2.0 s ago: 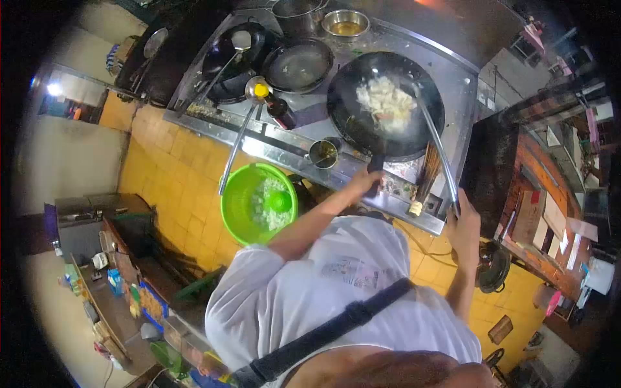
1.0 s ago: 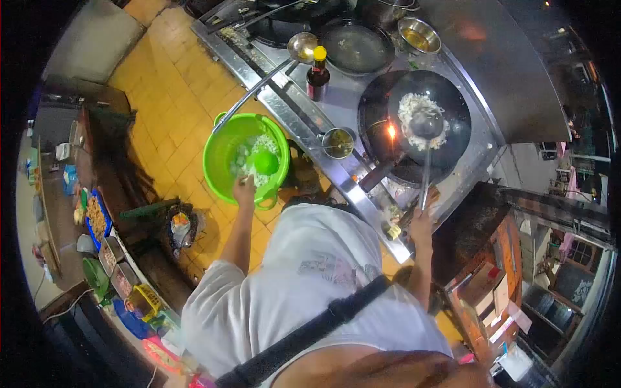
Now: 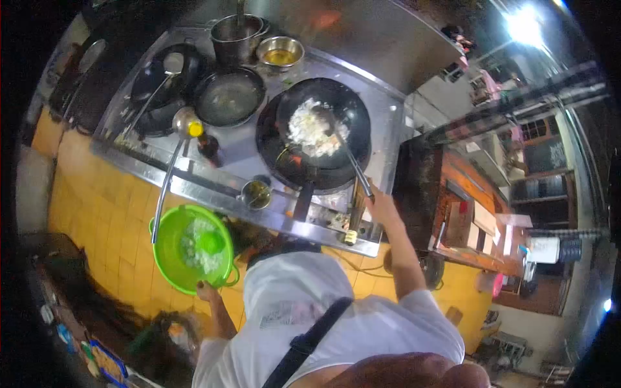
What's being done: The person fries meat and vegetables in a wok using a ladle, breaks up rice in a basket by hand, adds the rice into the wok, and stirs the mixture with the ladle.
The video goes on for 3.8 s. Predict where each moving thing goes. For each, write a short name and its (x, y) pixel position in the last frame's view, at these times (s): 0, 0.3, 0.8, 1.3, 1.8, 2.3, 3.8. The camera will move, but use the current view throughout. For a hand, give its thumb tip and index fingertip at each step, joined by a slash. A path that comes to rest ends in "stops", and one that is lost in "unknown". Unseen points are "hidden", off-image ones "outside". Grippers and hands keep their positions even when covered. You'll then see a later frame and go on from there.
long metal ladle with dark grip: (346, 150) (347, 167) (344, 145) (343, 151) (334, 138) (345, 140) hidden
green plastic basket: (193, 249) (194, 249) (193, 250) (193, 250) (193, 250) (191, 252) (183, 272)
small green plastic scoop: (211, 242) (211, 242) (211, 242) (211, 242) (211, 242) (211, 242) (183, 250)
left hand: (203, 278)/(200, 279) (203, 278)/(201, 278) (199, 273)/(198, 274) (206, 270)/(208, 274) (206, 274)/(204, 272) (205, 284)/(202, 287) (206, 287)/(197, 298)
right hand: (369, 196)/(371, 185) (393, 212)/(388, 191) (372, 190)/(373, 183) (370, 178)/(371, 172) (375, 171)/(372, 160) (373, 185)/(369, 177) (182, 237)/(174, 244)

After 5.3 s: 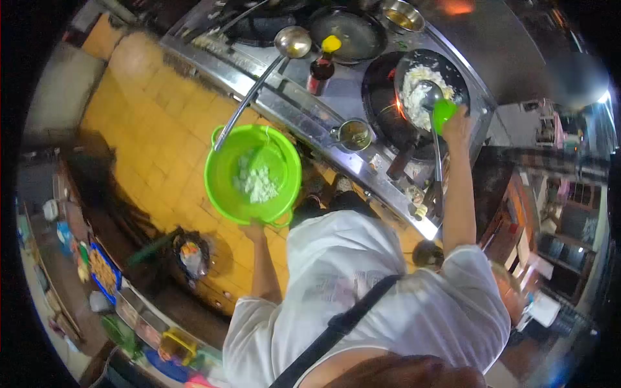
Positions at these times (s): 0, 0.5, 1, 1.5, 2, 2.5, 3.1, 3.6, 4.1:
long metal ladle with dark grip: (435, 141) (435, 141) (457, 129) (451, 114) (456, 46) outside outside (495, 112) (482, 120)
small green plastic scoop: (444, 115) (261, 164) stops
left hand: (249, 213)/(243, 215) (251, 212)/(250, 213) (249, 213)/(251, 219) (254, 205)/(250, 205) (262, 206)/(262, 209) (267, 258)/(265, 258) (297, 221)/(297, 220) (303, 209)/(303, 207) (311, 194)/(311, 198)
right hand: (443, 115)/(448, 108) (390, 154)/(392, 145) (448, 178)/(457, 170) (441, 158)/(445, 158) (449, 97)/(450, 84) outside (440, 19)/(438, 20) (498, 155)/(495, 147) (474, 155)/(475, 148)

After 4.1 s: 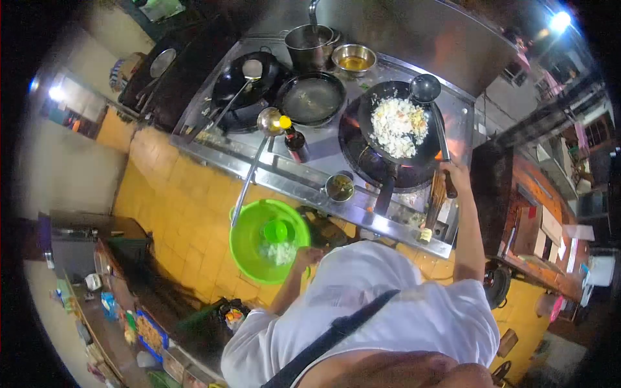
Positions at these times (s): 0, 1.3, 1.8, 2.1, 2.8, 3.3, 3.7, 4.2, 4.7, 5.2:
black wok with handle: (401, 124) (401, 124) (401, 124) (401, 124) (399, 124) (400, 124) (398, 142) (399, 140) (400, 141) (401, 125)
long metal ladle with dark grip: (438, 126) (444, 163) (422, 135) (415, 141) (425, 145) (427, 134) (422, 171) (428, 177) (438, 160) (426, 141)
left hand: (319, 248)/(321, 250) (334, 228)/(334, 231) (354, 220)/(353, 220) (363, 213)/(360, 214) (394, 198)/(392, 197) (395, 195)/(394, 195) (415, 186)/(412, 191) (406, 201)/(405, 207) (408, 215)/(404, 216) (395, 190)/(392, 190)
right hand: (443, 163)/(442, 156) (455, 214)/(456, 198) (423, 174)/(425, 162) (423, 180)/(427, 169) (430, 181)/(435, 173) (429, 177)/(435, 167) (463, 218)/(459, 195) (452, 226)/(446, 205) (464, 219)/(464, 197) (429, 183)/(434, 181)

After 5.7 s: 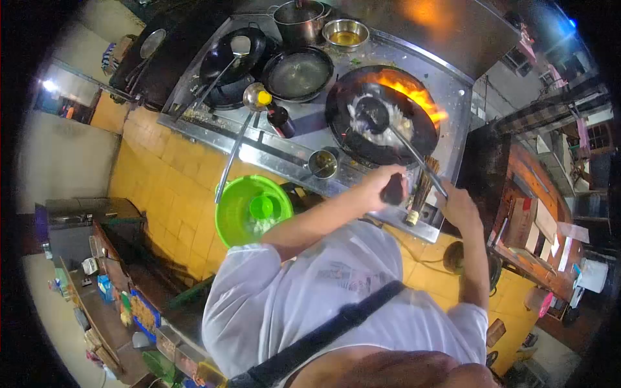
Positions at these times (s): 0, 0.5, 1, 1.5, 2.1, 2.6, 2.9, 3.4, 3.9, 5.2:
black wok with handle: (382, 118) (388, 122) (387, 108) (387, 100) (386, 99) (387, 100) (386, 100) (386, 100) (384, 101) (392, 100)
long metal ladle with dark grip: (405, 143) (404, 153) (424, 147) (398, 134) (399, 110) (396, 115) (398, 115) (400, 118) stops
left hand: (402, 166)/(399, 173) (390, 184)/(387, 190) (380, 172)/(376, 172) (378, 168)/(376, 168) (378, 170)/(376, 170) stops
right hand: (438, 190)/(440, 180) (438, 209)/(434, 187) (460, 201)/(457, 177) (424, 164)/(420, 159) (431, 143)/(431, 139) (432, 144)/(433, 139) (434, 137)/(435, 129) (429, 141)/(428, 135) (420, 149)/(419, 144) (414, 157)/(414, 153)

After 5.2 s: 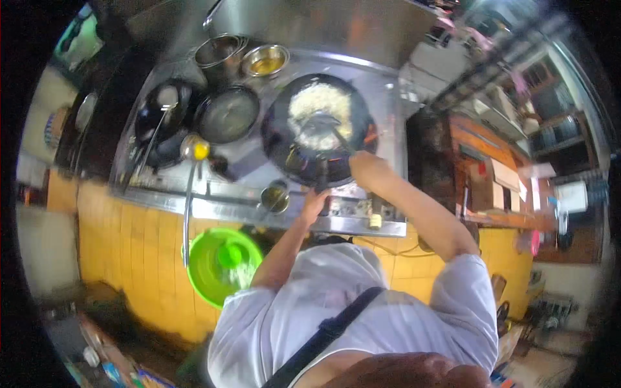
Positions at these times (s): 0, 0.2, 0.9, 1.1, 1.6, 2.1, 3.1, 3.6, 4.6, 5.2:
black wok with handle: (323, 118) (321, 116) (321, 119) (320, 121) (329, 138) (325, 140) (323, 119) stops
long metal ladle with dark grip: (337, 136) (341, 143) (346, 160) (339, 151) (360, 182) (354, 166) (363, 133) (339, 103) (347, 114) (345, 116)
left hand: (331, 189)/(331, 188) (330, 189)/(329, 191) (328, 187)/(325, 191) (332, 187)/(330, 191) (338, 202)/(335, 207) (347, 220)/(345, 227) (311, 216)/(305, 210) (333, 250)/(334, 245) (370, 261)/(380, 253) (297, 238)/(294, 248)
right hand: (360, 169)/(358, 165) (365, 175)/(364, 166) (364, 197)/(368, 184) (358, 193)/(359, 177) (393, 221)/(386, 206) (393, 215)/(388, 195) (402, 134)/(389, 133) (371, 58)/(369, 70) (354, 67)/(352, 75) (360, 52)/(359, 65)

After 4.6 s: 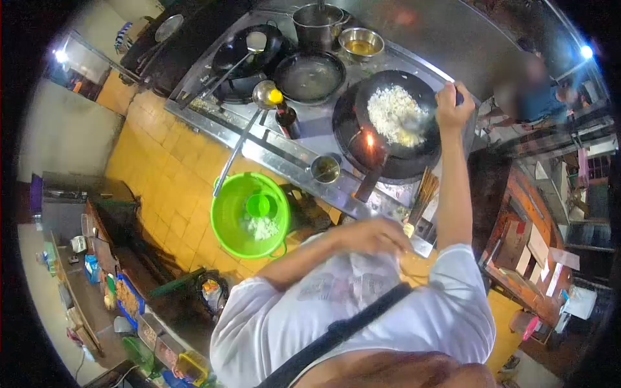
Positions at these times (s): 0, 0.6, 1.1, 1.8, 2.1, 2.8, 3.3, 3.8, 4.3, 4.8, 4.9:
long metal ladle with dark grip: (427, 114) (425, 115) (415, 106) (420, 106) (423, 139) (420, 151) (421, 155) (408, 158) (415, 176) stops
left hand: (395, 257)/(406, 254) (334, 209)/(328, 217) (325, 211)/(320, 213) (335, 205)/(328, 208) (351, 199)/(350, 199) (365, 193)/(358, 189) (376, 189)/(376, 190) (381, 189)/(379, 190) (379, 188)/(376, 188) (378, 184)/(375, 183) (380, 184)/(377, 183)
right hand: (448, 75)/(444, 82) (458, 64)/(452, 75) (452, 57)/(448, 64) (451, 67)/(443, 72) (414, 159)/(414, 152) (409, 182)/(409, 184) (416, 192)/(422, 185) (409, 200)/(415, 188) (399, 208)/(399, 206) (398, 218)/(396, 217) (400, 216)/(399, 214)

